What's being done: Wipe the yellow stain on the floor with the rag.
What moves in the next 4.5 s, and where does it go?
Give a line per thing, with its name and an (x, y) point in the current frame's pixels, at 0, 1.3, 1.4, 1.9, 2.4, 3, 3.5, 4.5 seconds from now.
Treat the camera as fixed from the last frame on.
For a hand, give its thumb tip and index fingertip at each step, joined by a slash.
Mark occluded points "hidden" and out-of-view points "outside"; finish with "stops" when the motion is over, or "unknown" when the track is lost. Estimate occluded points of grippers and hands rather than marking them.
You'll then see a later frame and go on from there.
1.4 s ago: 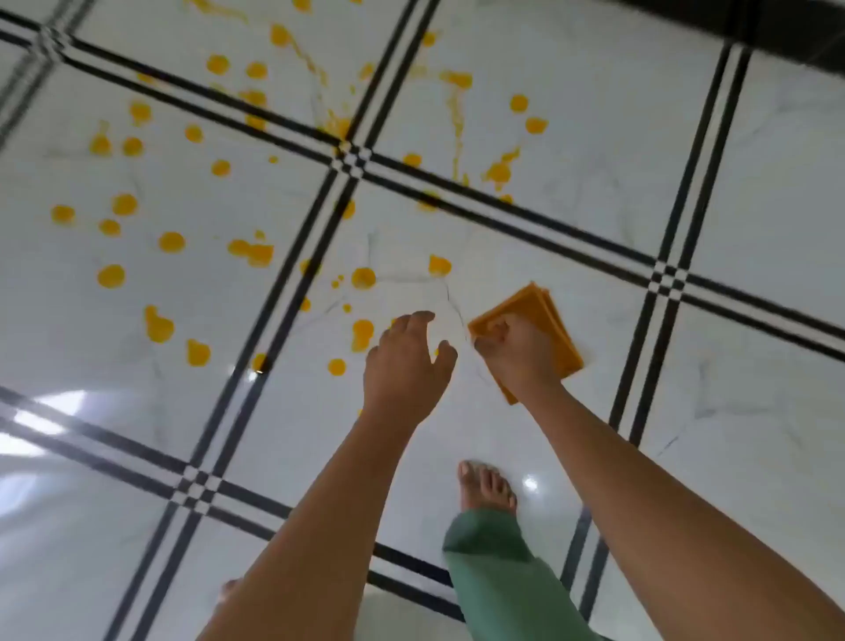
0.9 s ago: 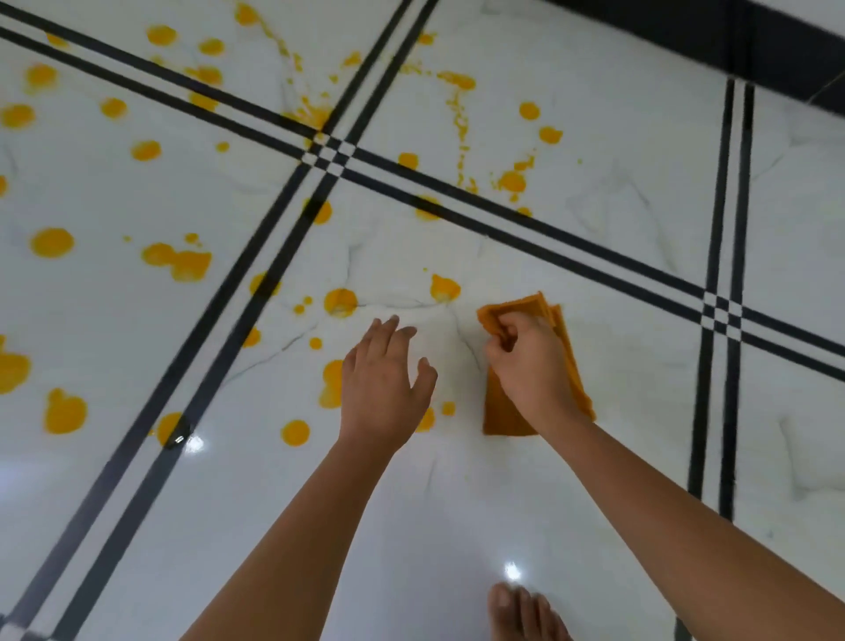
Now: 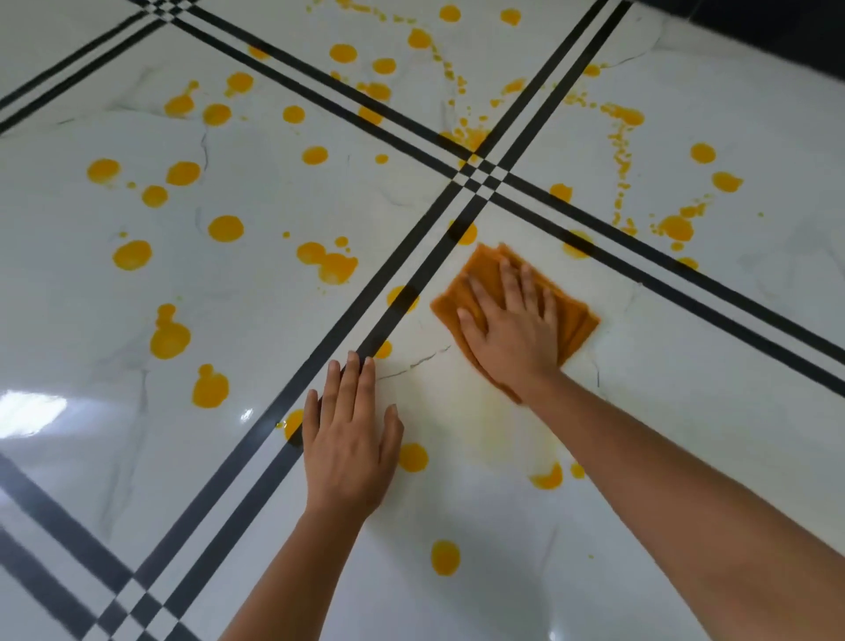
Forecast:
orange folded rag: (515, 320) (366, 416) (402, 350) (445, 515) (560, 419) (522, 411) (535, 320) (577, 231)
left hand: (391, 406)/(367, 357) (281, 504)/(239, 455) (284, 503)/(245, 454) (348, 529)/(310, 471) (409, 509)/(380, 449) (407, 433)/(367, 376) (443, 372)/(407, 317) (640, 251)/(611, 204)
right hand: (464, 308)/(471, 273) (333, 462)/(309, 422) (343, 374)/(348, 331) (400, 588)/(371, 510) (502, 443)/(499, 379) (486, 458)/(457, 397) (485, 320)/(492, 272) (713, 265)/(728, 246)

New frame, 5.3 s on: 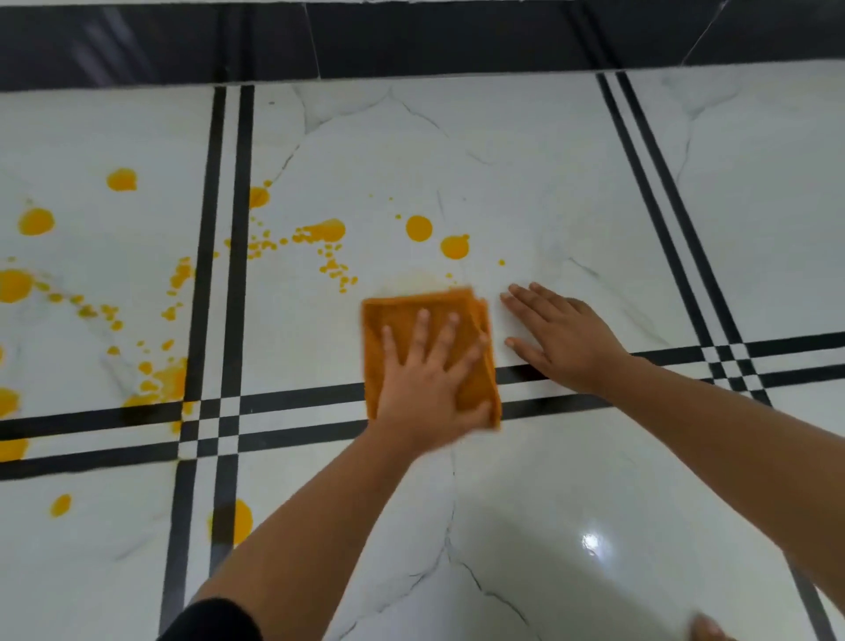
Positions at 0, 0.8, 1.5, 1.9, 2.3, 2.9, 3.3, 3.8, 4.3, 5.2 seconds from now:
orange folded rag: (430, 359) (438, 259) (454, 245) (440, 241) (390, 235) (300, 200) (272, 191) (199, 283) (173, 426) (263, 461)
left hand: (489, 400)/(482, 329) (492, 287)/(471, 223) (493, 267)/(452, 210) (342, 269)/(291, 237) (309, 274)/(254, 252) (288, 284)/(223, 273) (278, 291)/(204, 283) (174, 444)/(83, 453) (137, 525)/(49, 531) (209, 565)/(131, 554)
right hand: (509, 333)/(506, 287) (523, 229)/(517, 195) (481, 233)/(499, 226) (445, 192)/(453, 199) (356, 211)/(385, 200) (265, 227)/(250, 180) (217, 211)/(214, 172) (153, 317)/(132, 287) (149, 477)/(102, 447) (260, 531)/(202, 484)

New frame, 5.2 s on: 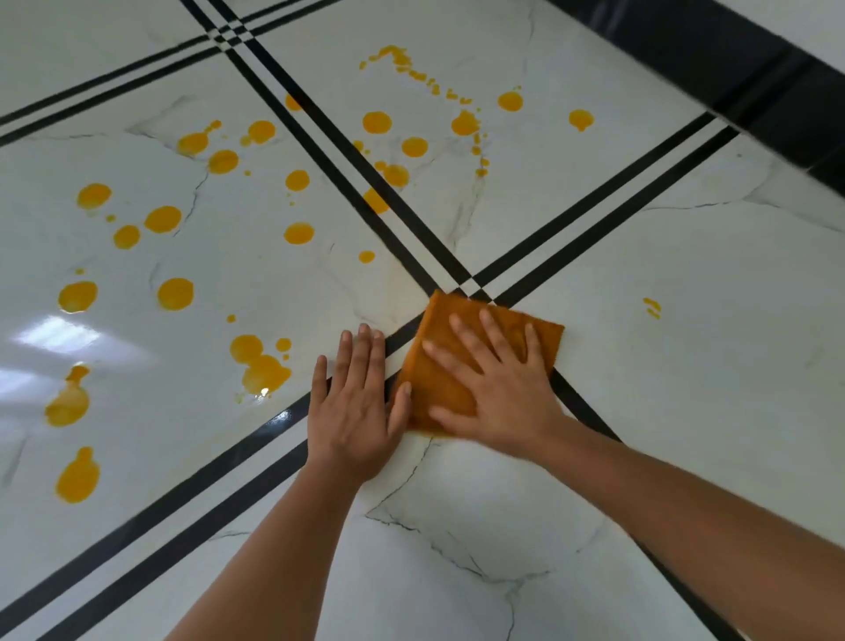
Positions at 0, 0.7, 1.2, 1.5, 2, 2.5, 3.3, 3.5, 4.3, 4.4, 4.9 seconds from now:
orange folded rag: (478, 367) (607, 343) (483, 316) (487, 354) (599, 409) (734, 419) (689, 398) (566, 441) (348, 365) (311, 354) (163, 402)
left hand: (406, 383)/(374, 323) (510, 332)/(485, 280) (395, 416)/(355, 365) (399, 450)/(357, 390) (513, 419)/(486, 351) (612, 416)/(590, 349) (550, 445)/(519, 377) (479, 471)/(441, 395) (158, 478)/(140, 407) (140, 475)/(127, 402) outside
right hand: (433, 402)/(432, 334) (558, 341)/(587, 300) (425, 327)/(446, 277) (435, 385)/(448, 319) (566, 444)/(549, 377) (678, 400)/(712, 367) (638, 393)/(655, 346) (513, 457)/(525, 392) (278, 361)/(333, 298) (237, 364)/(277, 295) (120, 437)/(117, 369)

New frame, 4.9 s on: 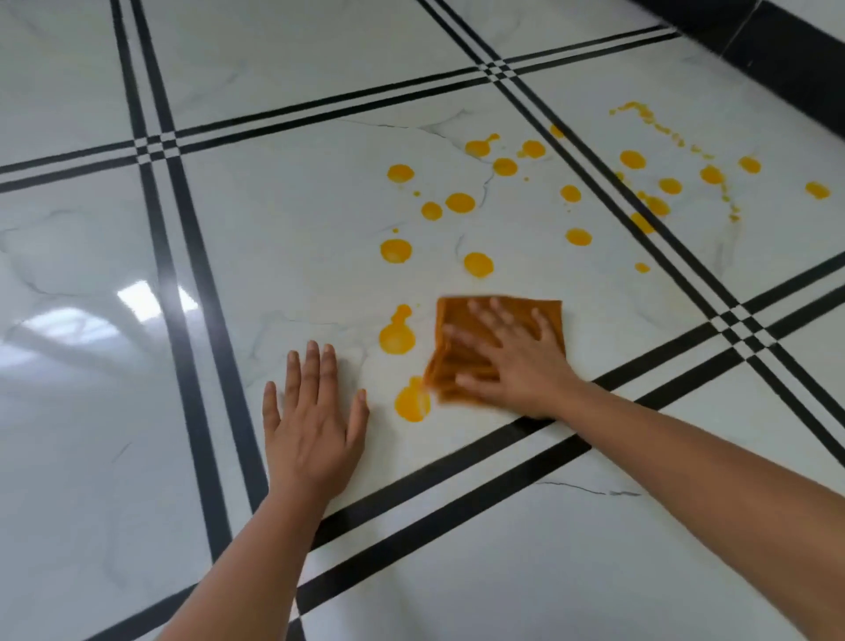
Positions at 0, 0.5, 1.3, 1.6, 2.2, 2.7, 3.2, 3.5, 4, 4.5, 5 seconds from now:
orange folded rag: (496, 352) (425, 311) (375, 388) (418, 377) (501, 359) (505, 386) (633, 328) (662, 327) (658, 374) outside hidden
left hand: (359, 395)/(320, 340) (304, 425)/(279, 365) (282, 462)/(253, 399) (304, 457)/(276, 390) (371, 440)/(346, 372) (419, 411)/(392, 349) (522, 364)/(497, 311) (570, 370)/(546, 316) (602, 420)/(561, 365) (806, 412)/(679, 357) unknown
right hand: (456, 375)/(449, 316) (377, 328)/(380, 284) (329, 418)/(324, 358) (362, 388)/(374, 335) (449, 357)/(470, 320) (475, 405)/(461, 345) (588, 313)/(607, 285) (618, 322)/(630, 290) (615, 390)/(636, 367) outside unknown

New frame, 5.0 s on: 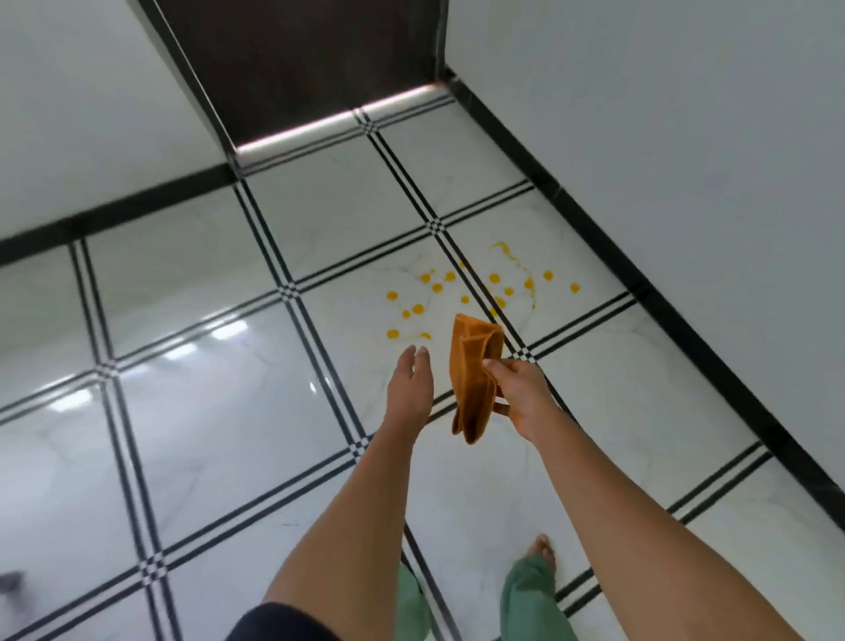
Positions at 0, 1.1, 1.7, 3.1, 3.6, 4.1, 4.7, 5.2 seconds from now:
orange folded rag: (474, 375) (355, 65) (420, 25) (577, 295) (543, 270) (527, 268) (491, 256) (504, 266)
left hand: (422, 348)/(414, 343) (301, 5)/(317, 42) outside/(431, 22) (572, 261)/(586, 264) (549, 243)/(564, 249) (522, 239)/(534, 243) (510, 231)/(525, 237) (501, 269)/(518, 271)
right hand: (482, 362)/(480, 367) (365, 46)/(369, 56) (436, 19)/(430, 21) (587, 280)/(598, 295) (538, 256)/(555, 263) (527, 254)/(542, 266) (487, 240)/(502, 251) (506, 281)/(517, 293)

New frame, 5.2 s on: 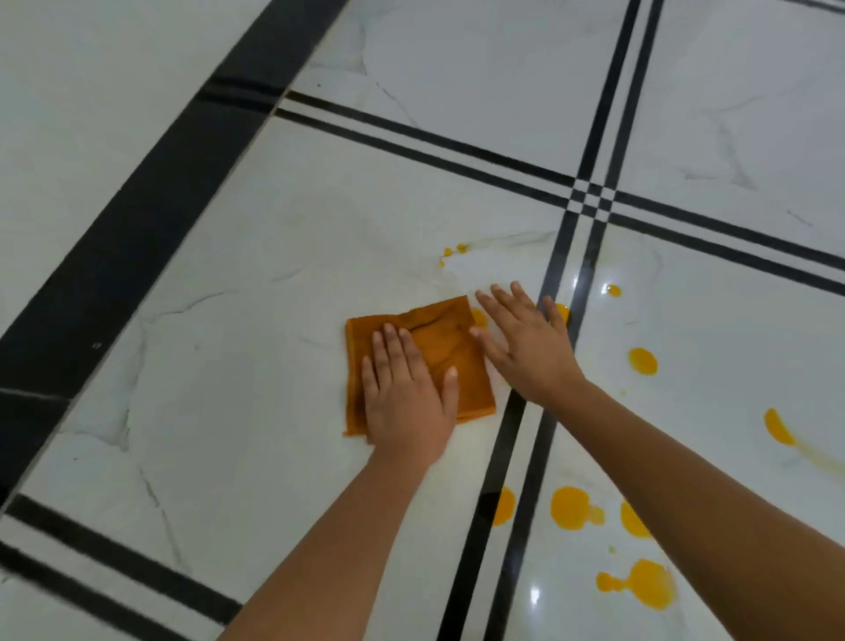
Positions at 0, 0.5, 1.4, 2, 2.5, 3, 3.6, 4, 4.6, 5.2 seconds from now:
orange folded rag: (417, 367) (446, 300) (574, 275) (571, 332) (532, 469) (623, 485) (699, 562) (723, 487) (729, 430) (815, 581)
left hand: (450, 362)/(399, 328) (507, 308)/(470, 249) (638, 296)/(626, 240) (495, 336)/(477, 292) (473, 406)/(463, 358) (520, 457)/(519, 401) (610, 455)/(611, 400) (610, 393)/(604, 341) (638, 390)/(639, 337) (692, 494)/(699, 443)
right hand: (472, 325)/(478, 283) (570, 274)/(574, 248) (688, 316)/(706, 294) (520, 321)/(560, 272) (470, 480)/(503, 411) (571, 479)/(608, 416) (632, 568)/(665, 503) (681, 478)/(685, 433) (687, 405)/(708, 373) (776, 533)/(814, 508)

